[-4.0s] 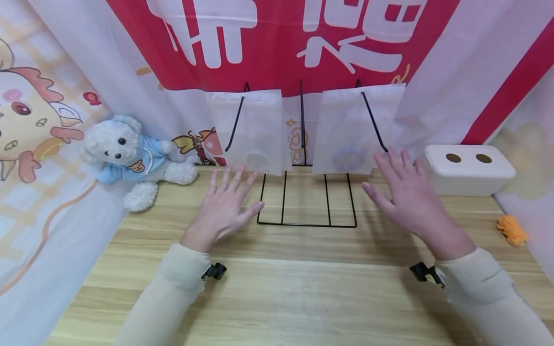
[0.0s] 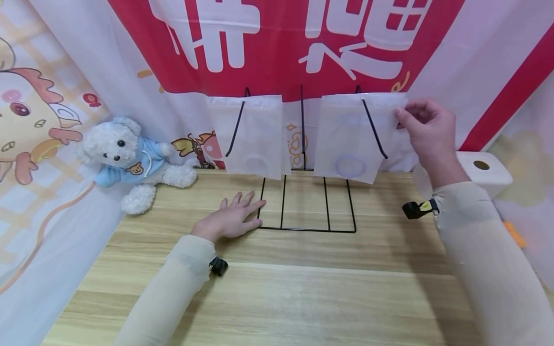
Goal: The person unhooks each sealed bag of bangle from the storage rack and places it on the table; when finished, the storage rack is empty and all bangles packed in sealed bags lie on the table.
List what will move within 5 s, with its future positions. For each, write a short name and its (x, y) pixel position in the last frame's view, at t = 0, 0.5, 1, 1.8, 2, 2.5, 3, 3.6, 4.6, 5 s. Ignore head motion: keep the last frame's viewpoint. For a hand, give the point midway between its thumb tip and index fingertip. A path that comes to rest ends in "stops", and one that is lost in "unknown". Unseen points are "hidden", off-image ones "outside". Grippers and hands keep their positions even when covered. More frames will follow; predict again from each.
sealed bag with lavender bangle: (357, 137) (359, 139) (359, 145) (364, 155) (365, 158) (368, 167) (371, 175) (373, 184) (379, 196) (392, 203)
right hand: (393, 105) (393, 105) (395, 107) (401, 118) (403, 121) (408, 131) (414, 141) (419, 150) (430, 163) (446, 172)

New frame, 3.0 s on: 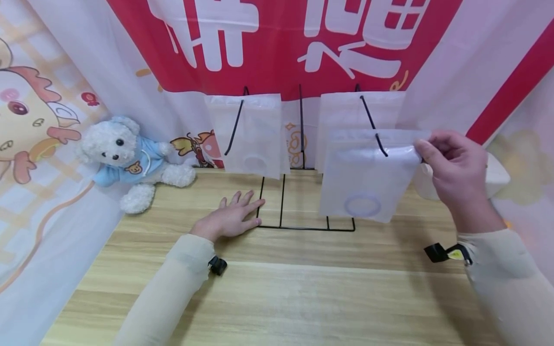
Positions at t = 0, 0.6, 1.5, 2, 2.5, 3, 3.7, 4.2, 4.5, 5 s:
sealed bag with lavender bangle: (370, 174) (369, 183) (375, 196) (388, 205) (430, 224) (457, 232) (459, 229) (455, 257) (454, 269) (458, 273)
right hand: (413, 140) (418, 148) (428, 162) (445, 171) (484, 187) (510, 200) (500, 197) unknown

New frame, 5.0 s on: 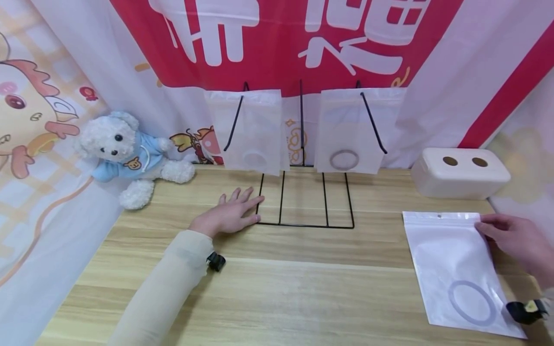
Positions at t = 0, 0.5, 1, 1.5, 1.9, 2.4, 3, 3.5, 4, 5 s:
right hand: (473, 223) (469, 227) (469, 227) (474, 224) (463, 199) (439, 168) (408, 141) (405, 114) (396, 102) (397, 95)

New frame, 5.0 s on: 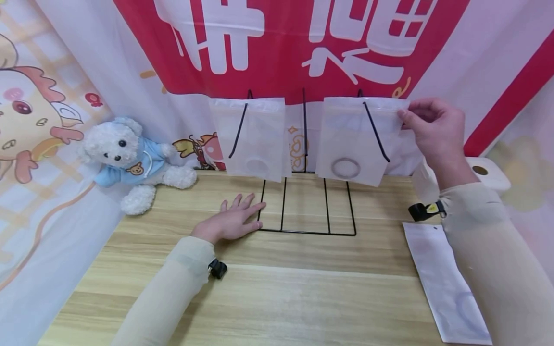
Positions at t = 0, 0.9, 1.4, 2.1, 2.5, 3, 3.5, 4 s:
sealed bag with brown bangle: (359, 140) (362, 147) (366, 153) (370, 166) (371, 172) (375, 180) (376, 187) (378, 194)
right hand: (398, 104) (401, 109) (406, 115) (413, 131) (417, 137) (423, 144) (427, 155) (430, 161)

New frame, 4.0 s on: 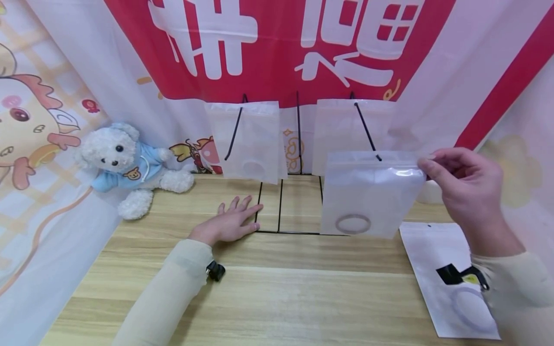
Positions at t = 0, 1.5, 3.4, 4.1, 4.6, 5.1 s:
sealed bag with brown bangle: (370, 193) (382, 232) (378, 274) stops
right hand: (419, 160) (433, 202) (389, 225) (392, 225) (393, 225) (395, 217)

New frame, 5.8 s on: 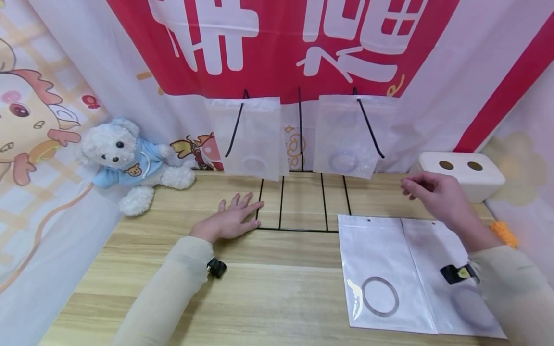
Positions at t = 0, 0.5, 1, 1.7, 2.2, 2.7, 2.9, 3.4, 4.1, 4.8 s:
sealed bag with lavender bangle: (353, 136) (353, 136) (353, 136) (354, 136) (353, 136) (356, 137) (356, 139) (359, 143) (363, 154) (366, 165)
right hand: (395, 182) (396, 152) (399, 121) (389, 99) (386, 102) (391, 100) (391, 100) (395, 103) (404, 114) (413, 126)

